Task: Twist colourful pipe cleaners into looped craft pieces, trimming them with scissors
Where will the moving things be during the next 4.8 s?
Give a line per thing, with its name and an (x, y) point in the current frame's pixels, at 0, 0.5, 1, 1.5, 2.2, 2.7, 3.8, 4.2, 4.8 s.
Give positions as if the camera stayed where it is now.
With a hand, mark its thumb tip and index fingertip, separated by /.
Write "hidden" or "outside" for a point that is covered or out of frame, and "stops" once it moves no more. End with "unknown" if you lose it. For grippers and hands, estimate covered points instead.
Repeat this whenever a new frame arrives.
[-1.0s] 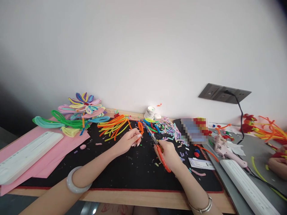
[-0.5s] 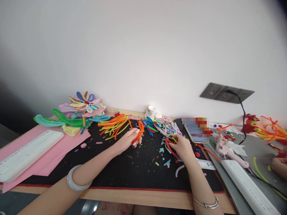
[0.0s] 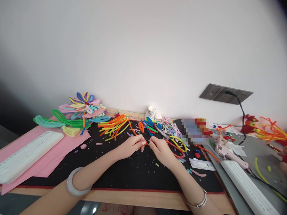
looped orange pipe cleaner piece: (143, 145) (143, 142) (142, 134) (142, 139) (143, 142) (140, 137) (144, 123) stops
left hand: (146, 142)/(144, 147) (144, 139)/(143, 144) (139, 130)/(137, 137) (140, 136)/(138, 142) (142, 138)/(140, 144) (138, 132)/(137, 136) (123, 131)/(126, 126) (123, 134)/(126, 127) (124, 128)/(129, 121)
right hand: (150, 142)/(153, 148) (149, 138)/(153, 144) (151, 133)/(153, 140) (148, 137)/(146, 142) (147, 139)/(148, 144) (147, 139)/(145, 143) (150, 137)/(147, 135) (151, 138)/(147, 136) (151, 139)/(146, 137)

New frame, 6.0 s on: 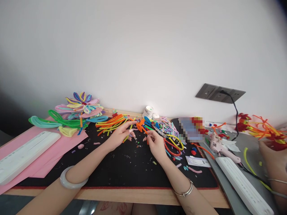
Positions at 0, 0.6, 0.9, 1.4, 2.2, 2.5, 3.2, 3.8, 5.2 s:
orange pipe cleaner: (143, 130) (151, 127) (149, 128) (145, 126) (133, 135) (133, 136) (141, 135) (143, 134) (137, 138)
yellow pipe cleaner: (128, 135) (126, 130) (127, 130) (128, 131) (129, 144) stops
left hand: (134, 130)/(137, 122) (129, 125)/(130, 116) (130, 126)/(131, 116) (133, 127)/(131, 121) (134, 130)/(137, 129) (131, 129)/(134, 125) (132, 129)/(132, 130) (132, 129)/(131, 129) (136, 131)/(136, 137)
right hand: (149, 136)/(146, 135) (150, 135)/(148, 133) (150, 135)/(146, 133) (151, 134)/(148, 135) (144, 139)/(139, 141) (145, 140)/(141, 140) (151, 136)/(146, 133) (150, 133)/(147, 134) (148, 134)/(144, 135)

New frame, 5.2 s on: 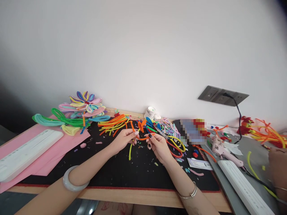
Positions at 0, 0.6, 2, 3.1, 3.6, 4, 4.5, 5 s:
orange pipe cleaner: (141, 139) (142, 143) (143, 144) (143, 136) (126, 131) (125, 124) (124, 123) (122, 120)
yellow pipe cleaner: (131, 147) (131, 147) (131, 147) (131, 147) (133, 144) (138, 137) (137, 129) (137, 128)
left hand: (138, 132)/(138, 137) (140, 140)/(134, 146) (142, 144)/(136, 149) (140, 136)/(142, 134) (128, 122)/(128, 128) (128, 123)/(130, 124) (127, 123)/(129, 121) (127, 123)/(126, 120)
right hand: (151, 135)/(146, 135) (149, 136)/(146, 139) (148, 137)/(149, 140) (148, 138)/(148, 139) (133, 161)/(131, 153) (146, 145)/(141, 141) (147, 142)/(144, 137) (147, 140)/(145, 137)

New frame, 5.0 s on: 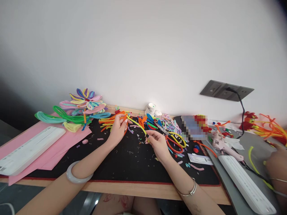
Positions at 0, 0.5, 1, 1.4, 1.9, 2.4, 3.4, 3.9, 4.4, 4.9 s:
orange pipe cleaner: (123, 116) (123, 115) (125, 117) (125, 118) (125, 119) (127, 120) (137, 128) (141, 126) stops
left hand: (128, 120)/(126, 116) (127, 119)/(126, 120) (128, 120)/(126, 121) (128, 121)/(127, 119) (128, 122)/(126, 121) (130, 123)/(129, 124) (140, 132)/(140, 132) (141, 125)/(142, 129) (144, 128)/(144, 132) (143, 127)/(145, 128)

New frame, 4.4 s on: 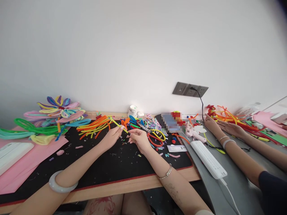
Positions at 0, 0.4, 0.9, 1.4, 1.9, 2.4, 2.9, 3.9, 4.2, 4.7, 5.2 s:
yellow pipe cleaner: (119, 126) (118, 125) (118, 126) (123, 133) (124, 138) (125, 136) (125, 135) (126, 137) stops
left hand: (123, 127)/(125, 132) (122, 127)/(126, 128) (120, 125)/(123, 128) (122, 128)/(124, 134) (126, 136)/(122, 144) (124, 139)/(118, 144) (126, 139)/(118, 144) (125, 142)/(116, 147) (124, 144)/(116, 150) (125, 144)/(117, 150) (123, 142)/(116, 148)

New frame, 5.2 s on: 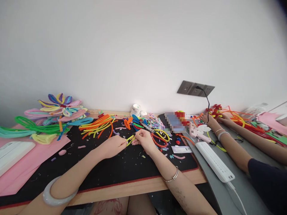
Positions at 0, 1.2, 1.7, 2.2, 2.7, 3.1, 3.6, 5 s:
yellow pipe cleaner: (130, 140) (132, 135) (130, 134) (130, 134) stops
left hand: (127, 143)/(119, 148) (129, 139)/(124, 142) (126, 137)/(124, 139) (127, 137)/(123, 140) (127, 137)/(122, 142) stops
right hand: (133, 133)/(136, 135) (139, 130)/(140, 133) (137, 130)/(139, 133) (137, 130)/(139, 133) (138, 130)/(139, 133) (138, 129)/(139, 132) (135, 132)/(137, 134) (135, 133)/(136, 135)

